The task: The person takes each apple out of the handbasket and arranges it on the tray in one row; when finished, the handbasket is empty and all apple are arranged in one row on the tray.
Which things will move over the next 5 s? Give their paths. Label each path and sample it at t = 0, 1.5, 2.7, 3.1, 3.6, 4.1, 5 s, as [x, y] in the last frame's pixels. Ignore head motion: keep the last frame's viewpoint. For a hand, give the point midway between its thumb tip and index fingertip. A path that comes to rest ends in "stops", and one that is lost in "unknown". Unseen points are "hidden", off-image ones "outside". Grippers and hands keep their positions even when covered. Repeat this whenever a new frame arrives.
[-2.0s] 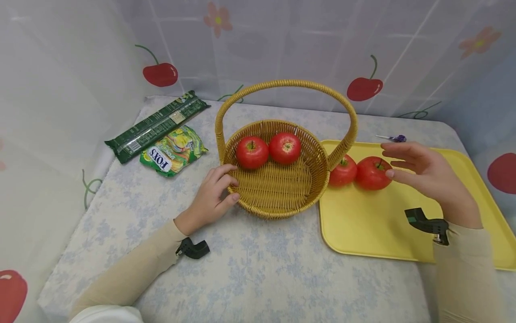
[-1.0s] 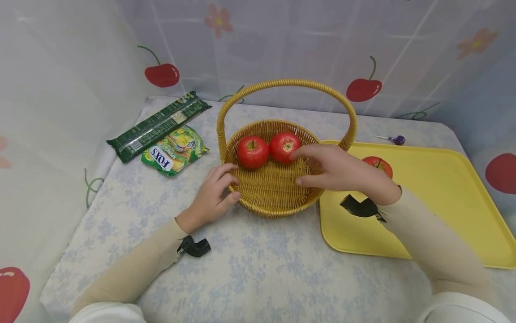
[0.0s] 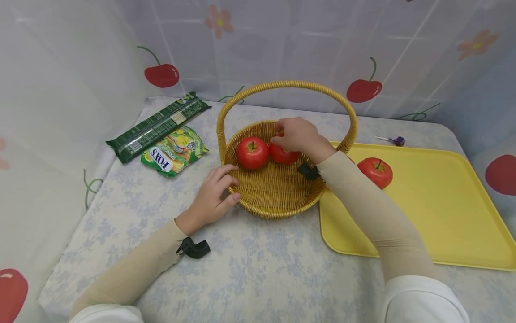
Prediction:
red apple: [285, 150] [284, 162] [283, 151] stops
right hand: [277, 139] [277, 153] [277, 152] [277, 156] stops

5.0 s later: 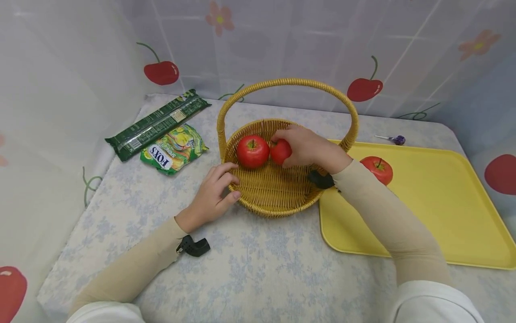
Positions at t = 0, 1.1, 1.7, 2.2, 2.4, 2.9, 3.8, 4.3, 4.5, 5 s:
red apple: [285, 151] [301, 176] [327, 182] [359, 191] [368, 190] [390, 182] [416, 167] [415, 169] [413, 171] [409, 172]
right hand: [280, 154] [300, 180] [326, 189] [358, 196] [367, 193] [389, 185] [416, 164] [415, 165] [412, 169] [410, 173]

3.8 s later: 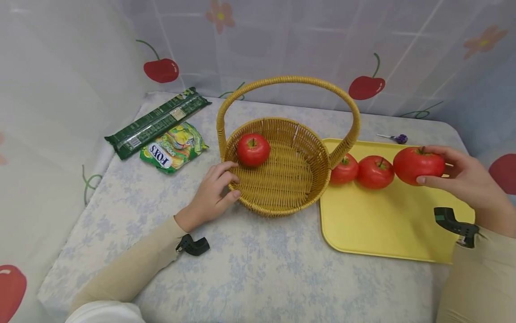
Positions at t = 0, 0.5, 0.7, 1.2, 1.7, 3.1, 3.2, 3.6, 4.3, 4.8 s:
red apple: [418, 166] [418, 168] [415, 170] [412, 171] [412, 174] stops
right hand: [419, 163] [417, 164] [414, 168] [412, 173] [413, 173] [414, 174] [414, 174] [414, 175] [417, 167] [416, 163]

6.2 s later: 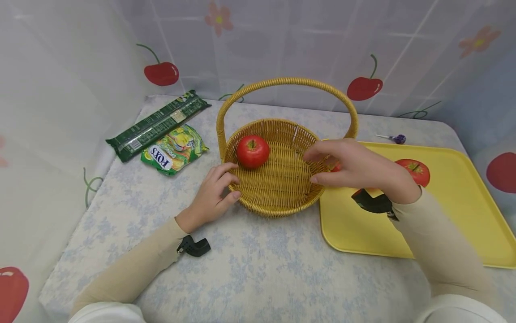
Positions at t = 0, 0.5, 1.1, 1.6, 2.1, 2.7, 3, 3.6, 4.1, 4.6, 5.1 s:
right hand: [310, 172] [276, 152] [260, 142] [256, 150] [254, 154] [252, 154] [251, 151] [252, 153] [252, 155] stops

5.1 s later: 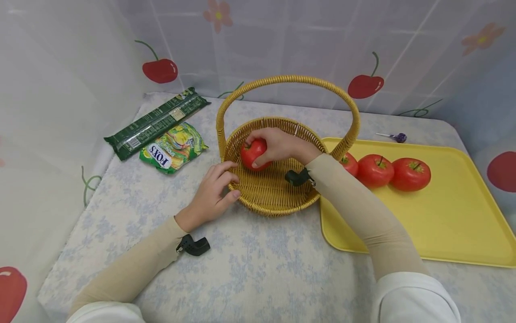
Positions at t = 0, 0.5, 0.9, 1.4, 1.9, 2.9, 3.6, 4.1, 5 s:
red apple: [256, 154] [257, 154] [260, 149] [269, 154] [281, 167] [312, 175] [359, 181] [401, 170] [444, 158]
right hand: [252, 156] [253, 155] [256, 150] [266, 155] [277, 171] [310, 183] [358, 189] [399, 174] [444, 149]

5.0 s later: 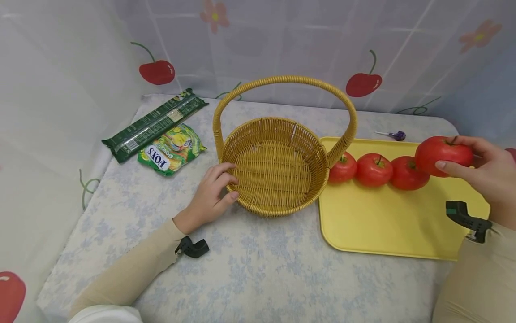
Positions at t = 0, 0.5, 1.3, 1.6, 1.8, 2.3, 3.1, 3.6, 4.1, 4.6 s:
red apple: [443, 156] [452, 157] [456, 163] [452, 167] [449, 171] [447, 172] [447, 175] stops
right hand: [443, 148] [455, 149] [457, 156] [453, 162] [451, 166] stops

